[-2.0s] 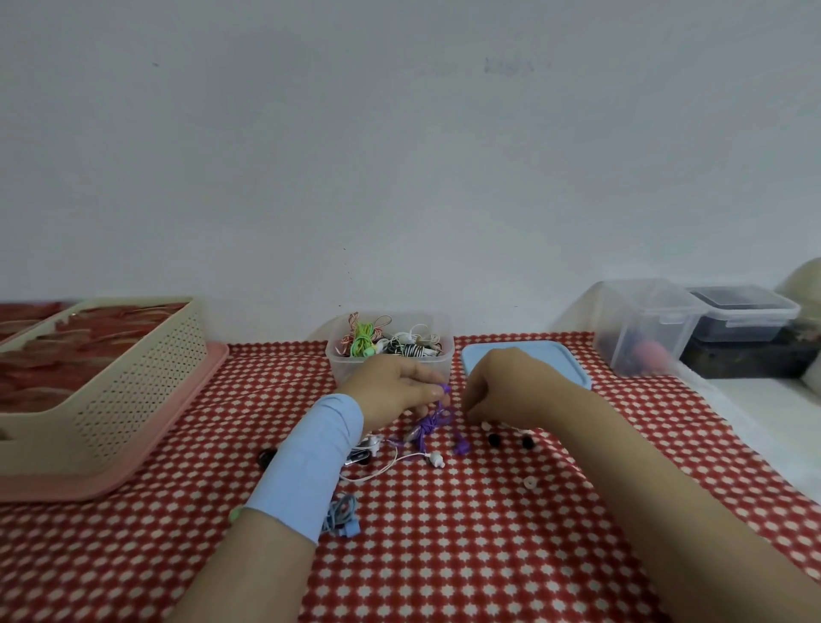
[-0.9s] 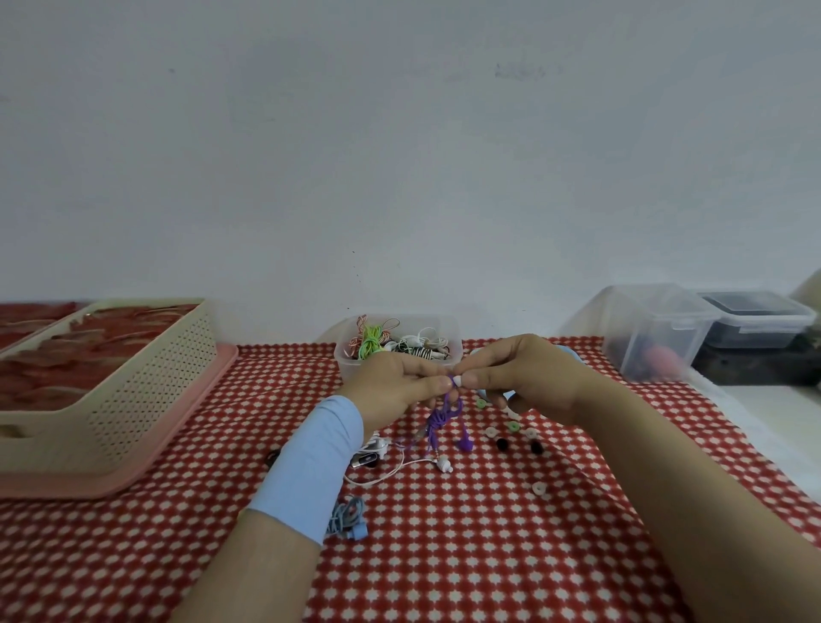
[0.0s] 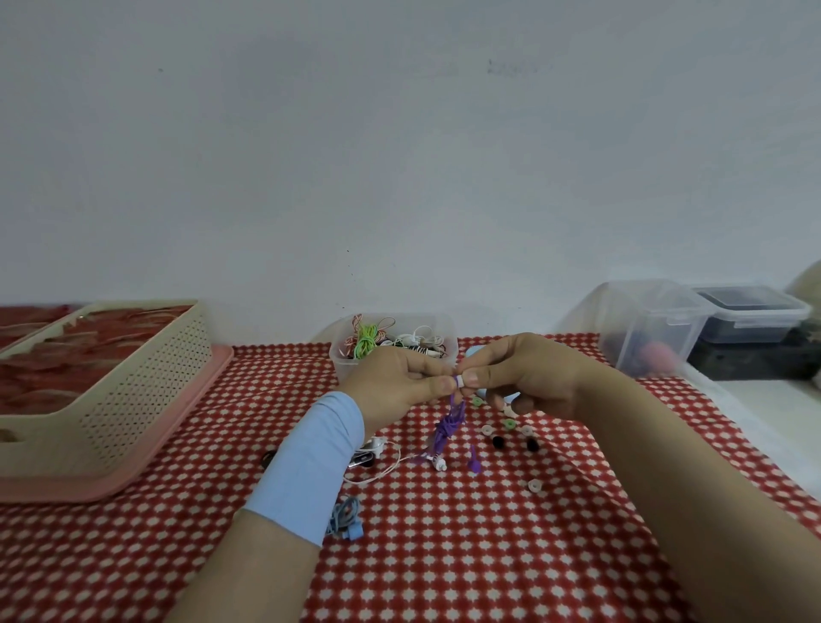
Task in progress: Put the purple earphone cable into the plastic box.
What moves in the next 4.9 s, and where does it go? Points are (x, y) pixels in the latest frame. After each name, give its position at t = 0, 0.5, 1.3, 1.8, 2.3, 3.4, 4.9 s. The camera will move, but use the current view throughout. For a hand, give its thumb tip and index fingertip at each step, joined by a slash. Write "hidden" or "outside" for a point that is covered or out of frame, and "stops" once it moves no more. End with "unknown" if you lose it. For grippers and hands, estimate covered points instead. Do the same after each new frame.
purple earphones: (446, 428) (440, 407) (440, 411) (454, 411) (440, 421) (449, 406) (415, 433)
white ear tip: (459, 380) (448, 367) (450, 366) (463, 367) (451, 378) (455, 369) hidden
left hand: (455, 383)/(462, 376) (440, 366)/(448, 371) (441, 372)/(448, 368) (457, 372)/(463, 364) (445, 385)/(450, 373) (445, 377)/(451, 363) (415, 387)/(435, 392)
right hand: (462, 383)/(453, 383) (451, 371)/(446, 363) (455, 362)/(443, 364) (466, 369)/(451, 375) (453, 379)/(445, 379) (459, 374)/(443, 370) (477, 409)/(463, 427)

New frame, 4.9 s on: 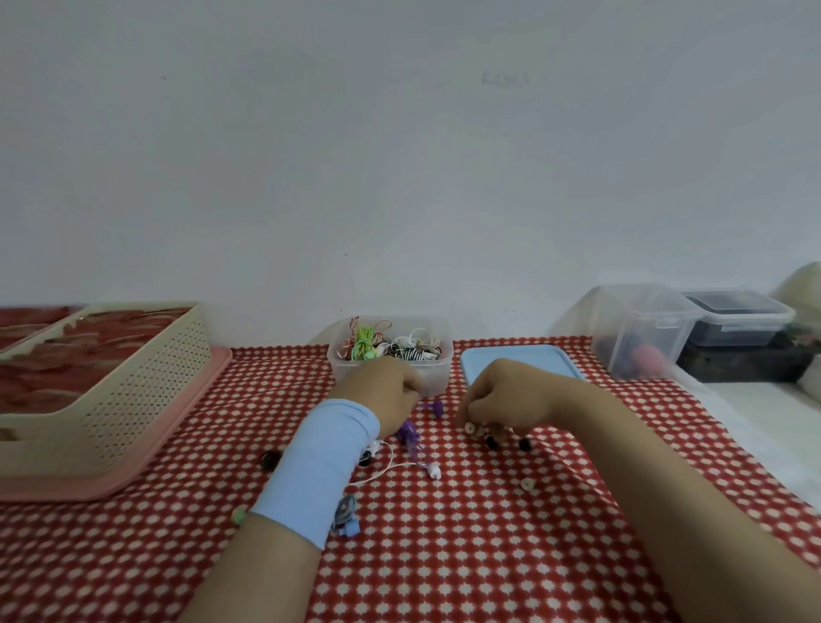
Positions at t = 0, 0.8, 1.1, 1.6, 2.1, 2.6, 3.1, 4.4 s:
purple earphones: (410, 433) (414, 430) (424, 423) (432, 420) (429, 425) (435, 432) (437, 439) (435, 415)
white ear tip: (470, 428) (449, 388) (441, 372) (444, 361) (444, 364) (448, 368) (449, 378) (442, 365)
left hand: (411, 388)/(430, 393) (436, 387)/(440, 376) (434, 375)/(438, 362) (434, 368)/(441, 359) (434, 371)/(443, 365) (441, 378)/(452, 370) (443, 385)/(450, 377) (437, 365)/(446, 373)
right hand: (471, 410)/(457, 427) (463, 469)/(451, 460) (452, 377)/(443, 378) (450, 362)/(441, 362) (448, 363)/(438, 361) (449, 371)/(436, 373) (450, 379)/(439, 378) (447, 372)/(443, 363)

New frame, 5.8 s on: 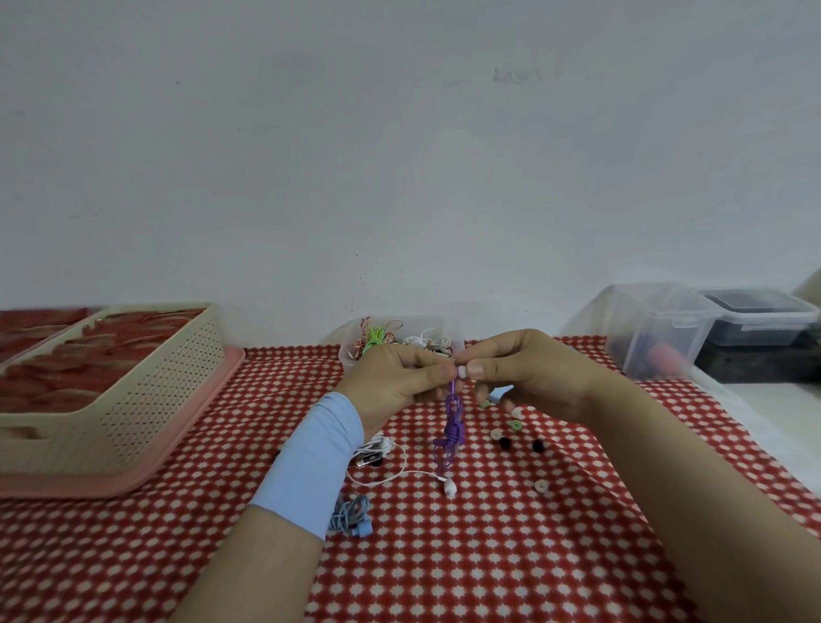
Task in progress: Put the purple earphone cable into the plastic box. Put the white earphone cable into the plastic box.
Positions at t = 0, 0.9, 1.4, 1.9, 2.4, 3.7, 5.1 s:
purple earphones: (453, 429) (453, 417) (465, 434) (459, 424) (448, 388) (410, 341) hidden
white earphones: (377, 453) (377, 453) (377, 453) (377, 453) (377, 453) (377, 453) (371, 379)
white ear tip: (462, 371) (457, 361) (463, 370) (458, 366) (450, 341) hidden hidden
left hand: (460, 374)/(462, 371) (455, 370)/(453, 363) (464, 373)/(464, 368) (463, 371)/(464, 367) (449, 348)/(449, 339) (388, 345)/(394, 330) (307, 429)/(330, 400)
right hand: (466, 373)/(451, 372) (462, 358)/(457, 364) (464, 374)/(449, 379) (461, 370)/(446, 371) (443, 421)/(439, 400) (426, 329)/(412, 328) (377, 366)/(372, 361)

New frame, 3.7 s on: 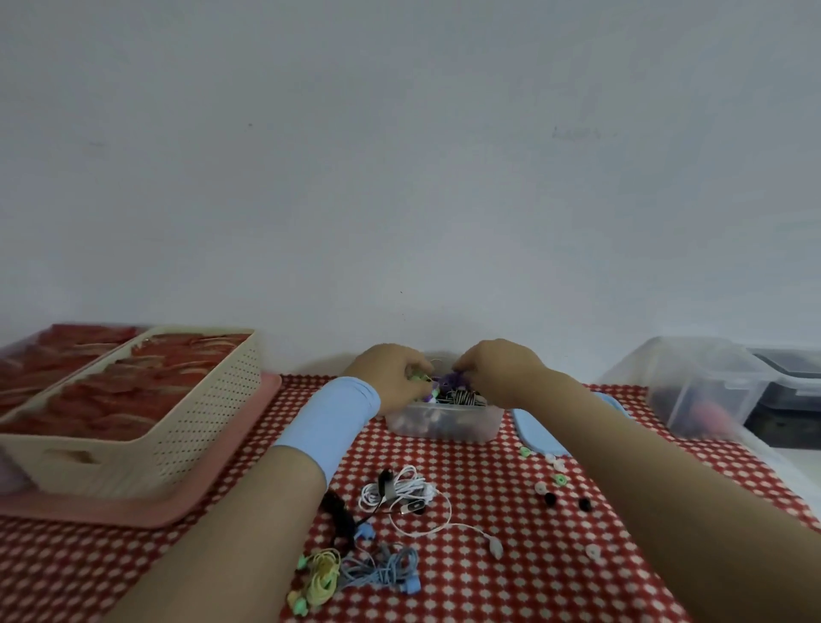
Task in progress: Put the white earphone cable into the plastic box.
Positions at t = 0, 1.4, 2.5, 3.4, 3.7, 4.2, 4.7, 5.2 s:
white earphones: (404, 495) (410, 418) (433, 430) (433, 429) (469, 426) (447, 480) (446, 492) (454, 500)
black earphones: (337, 513) (337, 513) (383, 513) (333, 533) (349, 518) (378, 490) stops
left hand: (431, 386)/(436, 371) (351, 471)/(373, 440) (401, 442)/(412, 453) (415, 415)/(427, 391) (477, 420)/(483, 406) (456, 461)/(477, 447) (477, 454)/(502, 460) (510, 471)/(499, 469)
right hand: (466, 370)/(451, 367) (427, 412)/(421, 407) (430, 437)/(435, 433) (429, 430)/(425, 424) (501, 406)/(485, 404) (537, 467)/(527, 468) (526, 495)/(526, 487) (521, 462)/(515, 472)

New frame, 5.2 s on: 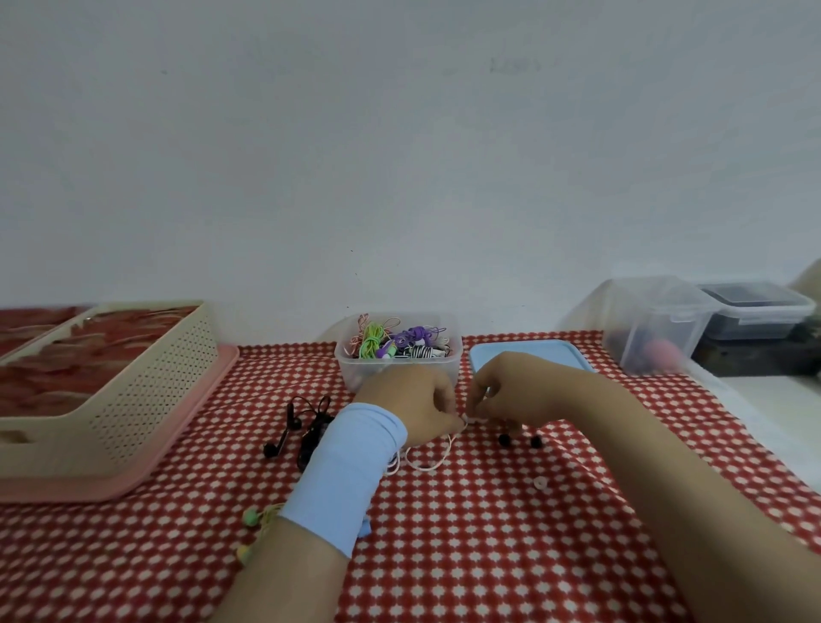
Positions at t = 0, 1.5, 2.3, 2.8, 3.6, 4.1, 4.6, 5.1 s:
white earphones: (418, 452) (434, 425) (434, 428) (434, 428) (437, 428) (447, 429) (433, 433) (431, 432)
white ear tip: (467, 419) (452, 351) (452, 358) (451, 356) (450, 353) (456, 363) (455, 378) (408, 400)
left hand: (463, 416)/(453, 415) (440, 344)/(454, 352) (443, 353)/(456, 360) (446, 352)/(453, 356) (442, 361)/(448, 354) (447, 370)/(455, 361) (457, 379)/(454, 361) (410, 401)/(414, 398)
right hand: (475, 408)/(468, 417) (457, 353)/(441, 352) (458, 362)/(443, 365) (451, 362)/(448, 355) (454, 352)/(441, 350) (461, 364)/(446, 364) (506, 391)/(507, 390) (503, 390)/(483, 394)

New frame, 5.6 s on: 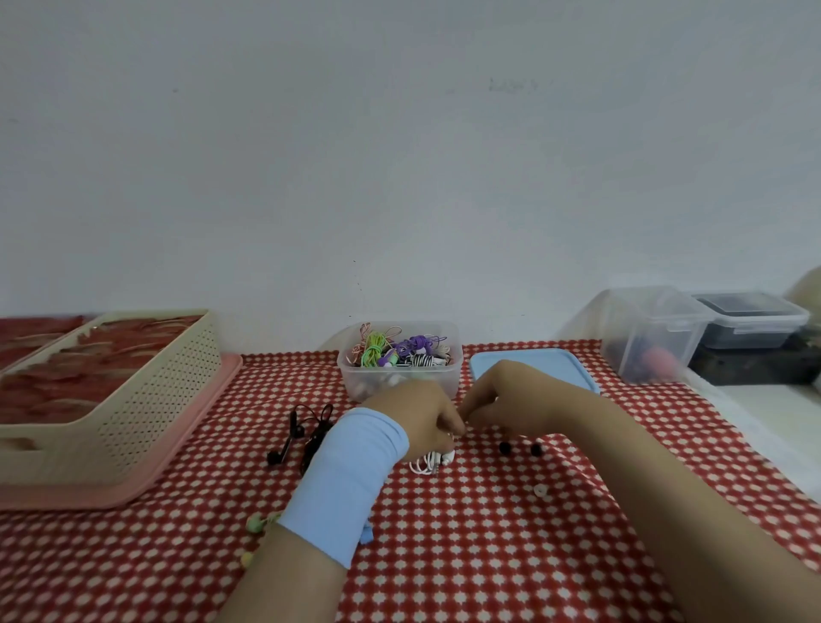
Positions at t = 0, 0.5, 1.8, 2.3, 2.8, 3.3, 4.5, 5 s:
white earphones: (431, 457) (432, 442) (439, 438) stops
white ear tip: hidden (470, 379) (455, 362) (446, 365) (442, 362) (447, 365) (447, 366) (445, 372)
left hand: (455, 439)/(469, 431) (451, 385)/(458, 380) (446, 361)/(456, 359) (438, 363)/(447, 362) (439, 366)/(442, 363) (436, 367)/(441, 365) (439, 368)/(441, 363) (439, 376)/(443, 372)
right hand: (468, 417)/(452, 420) (470, 380)/(468, 382) (456, 364)/(437, 365) (454, 364)/(446, 364) (447, 365)/(446, 360) (455, 362)/(444, 360) (453, 364)/(441, 365) (448, 369)/(442, 373)

